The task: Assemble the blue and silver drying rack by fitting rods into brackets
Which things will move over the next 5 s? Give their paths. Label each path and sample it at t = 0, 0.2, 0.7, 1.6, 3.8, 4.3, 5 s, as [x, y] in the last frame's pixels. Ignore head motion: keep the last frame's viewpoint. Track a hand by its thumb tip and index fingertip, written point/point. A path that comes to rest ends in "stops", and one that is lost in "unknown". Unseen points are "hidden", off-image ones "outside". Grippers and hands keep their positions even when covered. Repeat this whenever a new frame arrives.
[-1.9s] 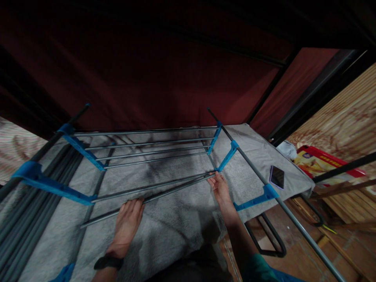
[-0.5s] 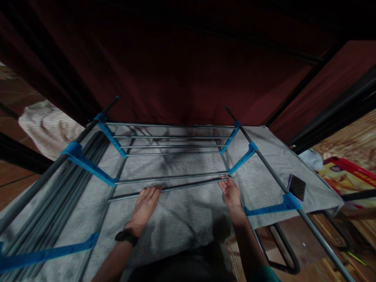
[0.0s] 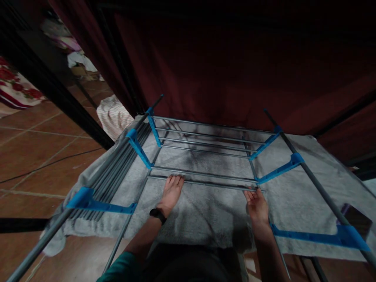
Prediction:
silver metal rod: [203, 183] [204, 184] [205, 183] [204, 184] [202, 177] stops

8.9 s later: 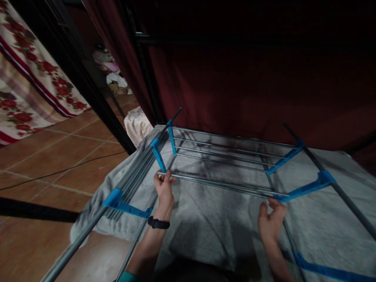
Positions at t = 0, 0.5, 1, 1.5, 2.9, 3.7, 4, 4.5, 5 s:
silver metal rod: [219, 184] [217, 179] stops
left hand: [171, 171]/[164, 171] [169, 166]/[160, 163] [165, 163]/[159, 156] [165, 161]/[163, 157] [165, 161]/[161, 158] [165, 160]/[161, 158] [164, 162]/[161, 158] [164, 166]/[163, 159] [167, 168]/[164, 164]
right hand: [261, 203]/[264, 197] [221, 185]/[214, 175] [222, 182]/[212, 175] stops

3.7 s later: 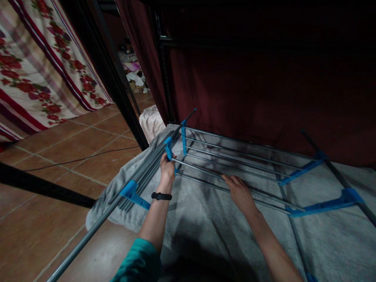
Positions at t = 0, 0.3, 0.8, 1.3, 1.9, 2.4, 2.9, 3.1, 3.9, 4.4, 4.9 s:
left hand: [176, 159]/[173, 156] [176, 161]/[173, 156] [175, 165]/[174, 158] [177, 167]/[175, 162] [178, 167]/[177, 165] [178, 168]/[177, 165] [179, 169]/[178, 168] [179, 169]/[177, 168] [178, 169]/[178, 166] [179, 167]/[176, 166] [193, 185]/[195, 180]
right hand: [232, 186]/[221, 177] [232, 186]/[221, 177] [232, 187]/[221, 178] [232, 186]/[221, 178] [183, 169]/[180, 164] [175, 167]/[175, 167] [176, 169]/[176, 169] [176, 170]/[176, 169] [185, 175]/[182, 168] [297, 227]/[305, 220] [291, 220]/[293, 208]

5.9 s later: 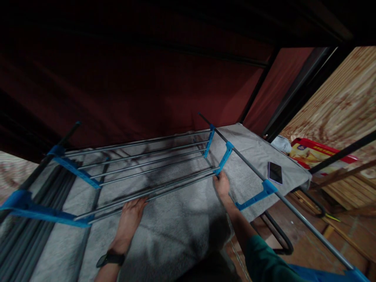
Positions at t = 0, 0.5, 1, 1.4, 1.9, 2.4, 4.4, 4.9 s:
left hand: [145, 204]/[148, 200] [145, 204]/[149, 200] [145, 205]/[149, 199] [145, 205]/[149, 199] [97, 233]/[94, 229] [84, 229]/[81, 221] unknown
right hand: [216, 177]/[216, 173] [217, 177]/[216, 175] [217, 177]/[216, 176] [217, 177]/[216, 176] [215, 179]/[216, 175] [216, 178]/[218, 178] [200, 196]/[199, 187] [200, 196]/[198, 188]

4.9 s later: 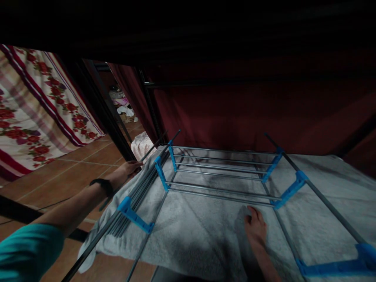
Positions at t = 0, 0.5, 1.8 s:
right hand: [249, 217]/[248, 207] [249, 217]/[247, 208] [258, 214]/[260, 215]

